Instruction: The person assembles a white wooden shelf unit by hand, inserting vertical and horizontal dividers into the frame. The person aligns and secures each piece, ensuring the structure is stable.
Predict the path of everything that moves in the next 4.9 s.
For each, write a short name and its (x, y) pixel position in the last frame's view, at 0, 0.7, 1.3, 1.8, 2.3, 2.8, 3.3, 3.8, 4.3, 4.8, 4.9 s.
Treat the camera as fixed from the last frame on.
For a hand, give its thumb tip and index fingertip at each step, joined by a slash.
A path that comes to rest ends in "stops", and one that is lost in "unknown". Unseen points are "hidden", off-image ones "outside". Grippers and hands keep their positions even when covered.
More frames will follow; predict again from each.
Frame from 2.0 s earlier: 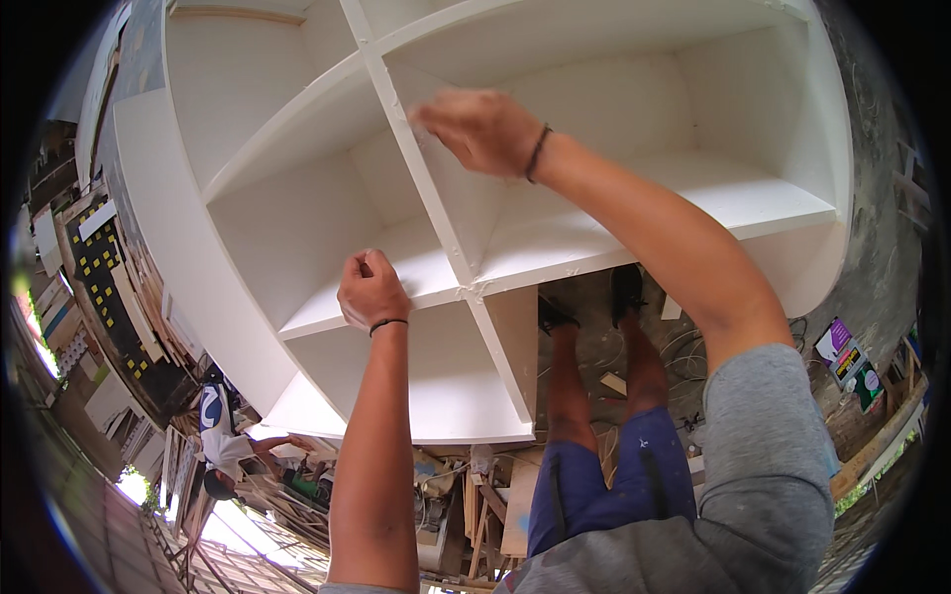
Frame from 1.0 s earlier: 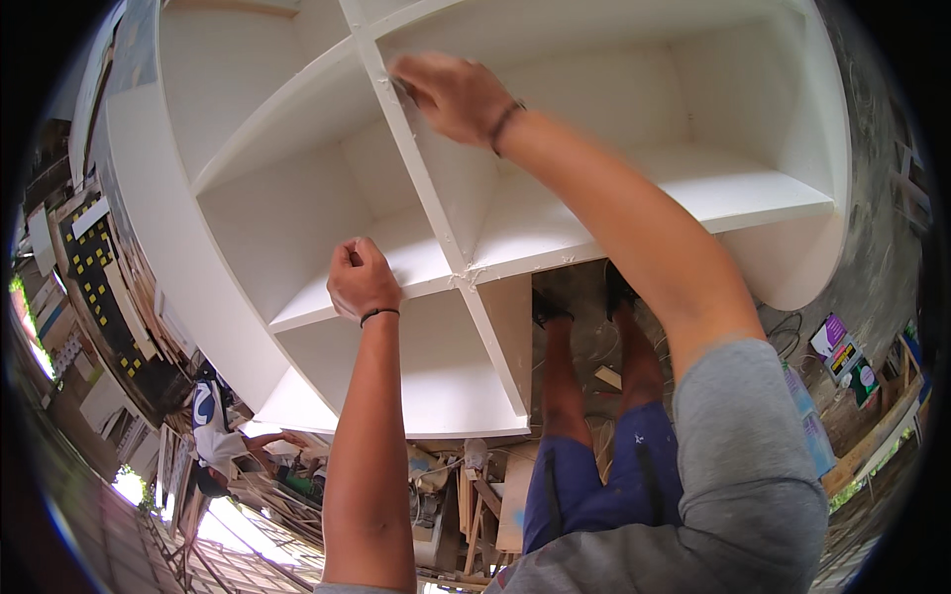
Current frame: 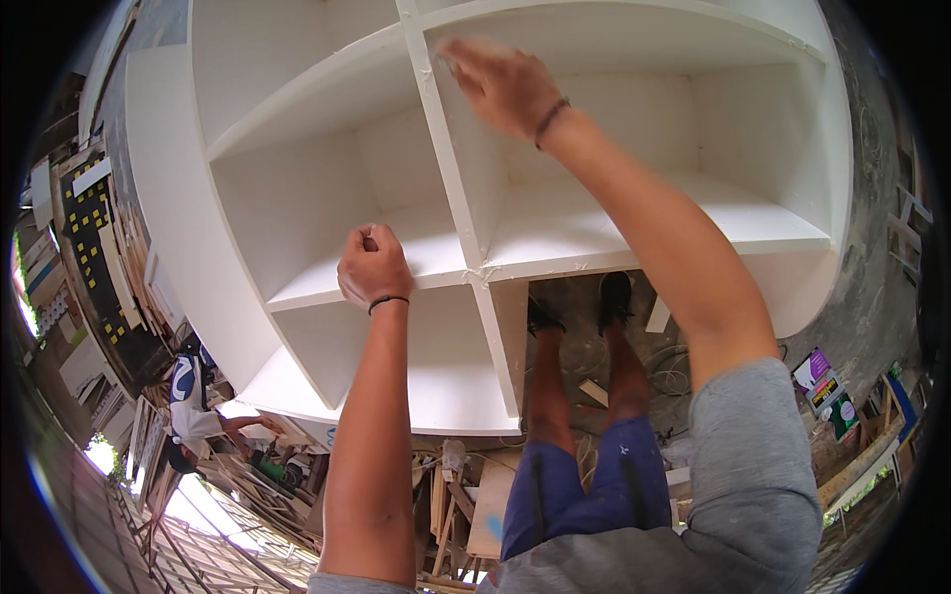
small metal scraper blade: (447, 64) (404, 17) (435, 113) (448, 138) (444, 104) (441, 73) (546, 157) (614, 187) (611, 182) (613, 176) (612, 174)
left hand: (378, 229)/(379, 235) (383, 229)/(385, 234) (380, 230)/(386, 230) (377, 230)/(381, 232) (377, 225)/(379, 227) (375, 226)/(378, 227) (374, 226)/(375, 227) (405, 69)/(376, 40) (452, 164)/(453, 132) (477, 337)/(471, 313) (490, 329)/(472, 306)
right hand: (457, 78)/(439, 67) (436, 33)/(432, 29) (466, 125)/(439, 114) (476, 154)/(452, 150) (468, 140)/(441, 129) (458, 99)/(447, 94) (561, 175)/(548, 153) (624, 197)/(620, 183) (619, 198)/(617, 180) (623, 190)/(616, 172) (622, 187)/(617, 169)

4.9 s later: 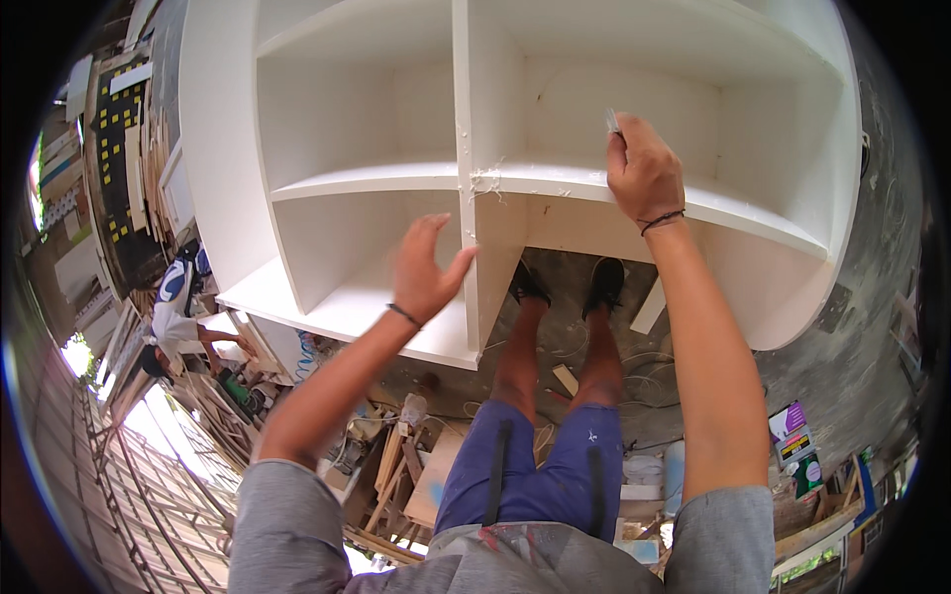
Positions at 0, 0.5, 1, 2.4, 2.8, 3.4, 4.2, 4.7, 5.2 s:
small metal scraper blade: (612, 123) (584, 85) (467, 71) (468, 120) (471, 91) (462, 130) (452, 181) (462, 172) (471, 102)
left hand: (470, 247)/(458, 221) (489, 245)/(472, 228) stops
right hand: (619, 137)/(617, 120) (576, 97)/(579, 90) (474, 75)/(476, 73) (480, 137)/(479, 135) (479, 105)/(477, 104) (473, 177)/(471, 175) (481, 170)/(477, 167) (478, 167)/(475, 164) (486, 119)/(481, 115)

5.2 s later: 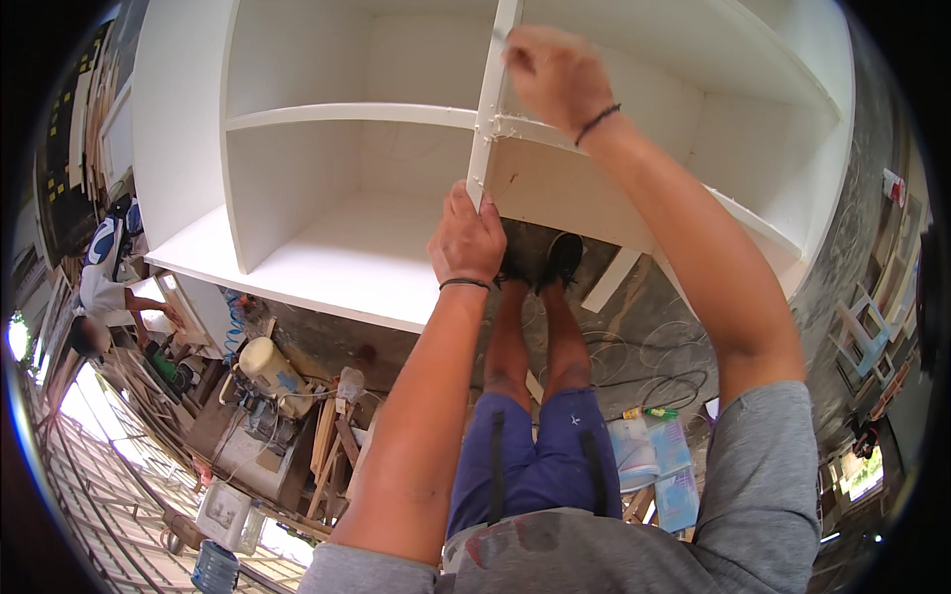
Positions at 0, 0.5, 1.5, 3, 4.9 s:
small metal scraper blade: (501, 42) (510, 44) (487, 103) (495, 83) (727, 143)
left hand: (485, 198)/(464, 182) (486, 199)/(465, 183) (486, 199)/(466, 185) (484, 197)/(463, 181) (493, 133)/(495, 110)
right hand: (515, 63)/(508, 58) (516, 72)/(514, 70) (506, 106)/(500, 102) (509, 88)/(513, 87) (722, 144)/(723, 143)

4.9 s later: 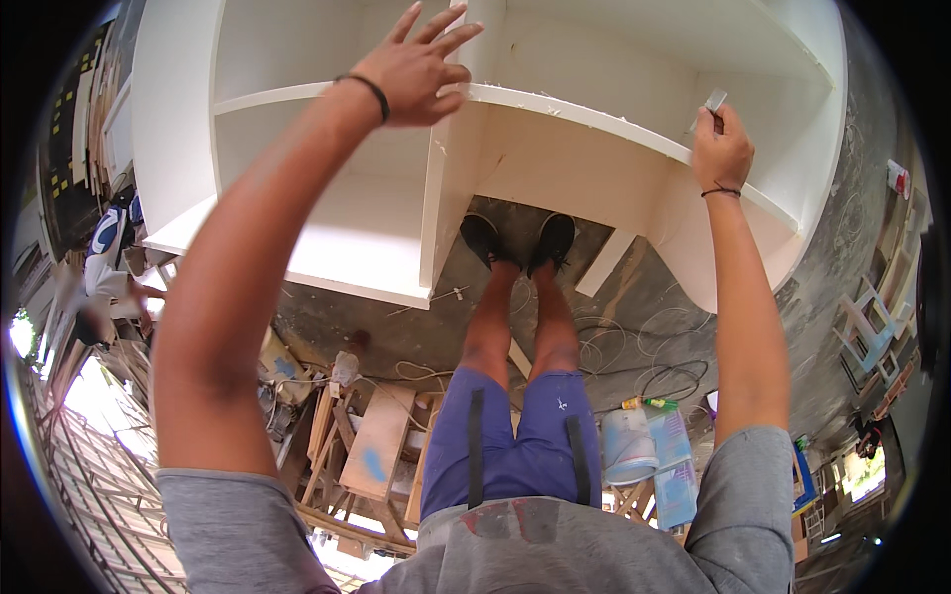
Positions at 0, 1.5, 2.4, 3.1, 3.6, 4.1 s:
small metal scraper blade: (710, 108) (710, 107) (713, 109) (690, 114) (681, 118) (726, 125)
left hand: (458, 102)/(462, 81) (446, 166)/(431, 151) (331, 54)/(341, 76) outside outside outside
right hand: (705, 110)/(707, 109) (701, 113)/(703, 115) (703, 117)/(706, 120) (689, 122)/(690, 121) (681, 128)/(684, 128) (722, 129)/(725, 128)

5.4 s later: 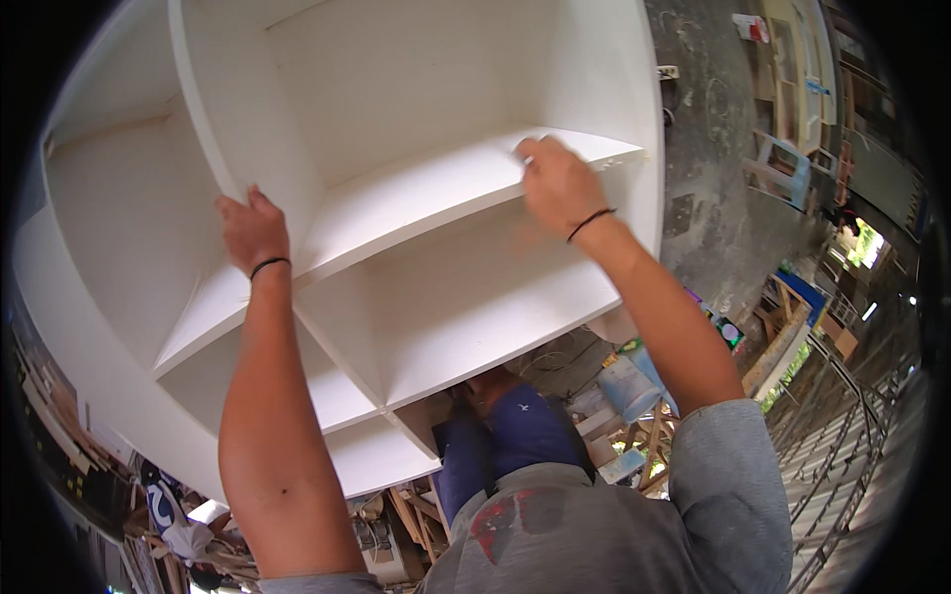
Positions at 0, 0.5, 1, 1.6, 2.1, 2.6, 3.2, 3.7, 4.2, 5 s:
small metal scraper blade: (522, 156) (640, 144) (436, 211) (409, 227) (454, 190) (640, 146) (568, 142) (485, 174) (491, 175) (570, 161)
right hand: (535, 169)/(528, 161) (657, 162)/(651, 156) (466, 209)/(465, 208) (438, 221)/(446, 219) (466, 209)/(473, 207) (655, 160)/(648, 152) (580, 161)/(567, 146) (500, 185)/(495, 179) (510, 191)/(494, 176) (576, 172)/(568, 162)

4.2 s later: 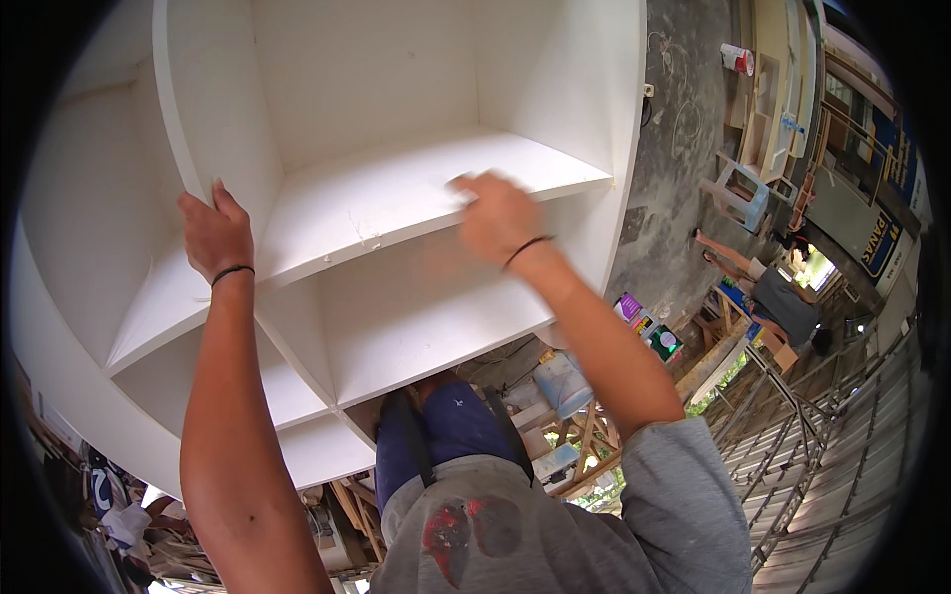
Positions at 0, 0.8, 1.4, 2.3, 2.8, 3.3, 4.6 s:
small metal scraper blade: (458, 186) (536, 178) (610, 171) (613, 173) (614, 174) (617, 173) (601, 175)
right hand: (476, 205)/(460, 187) (541, 190)/(535, 178) (626, 184)/(620, 175) (622, 192)/(618, 173) (630, 190)/(622, 177) (634, 190)/(623, 177) (615, 188)/(605, 177)

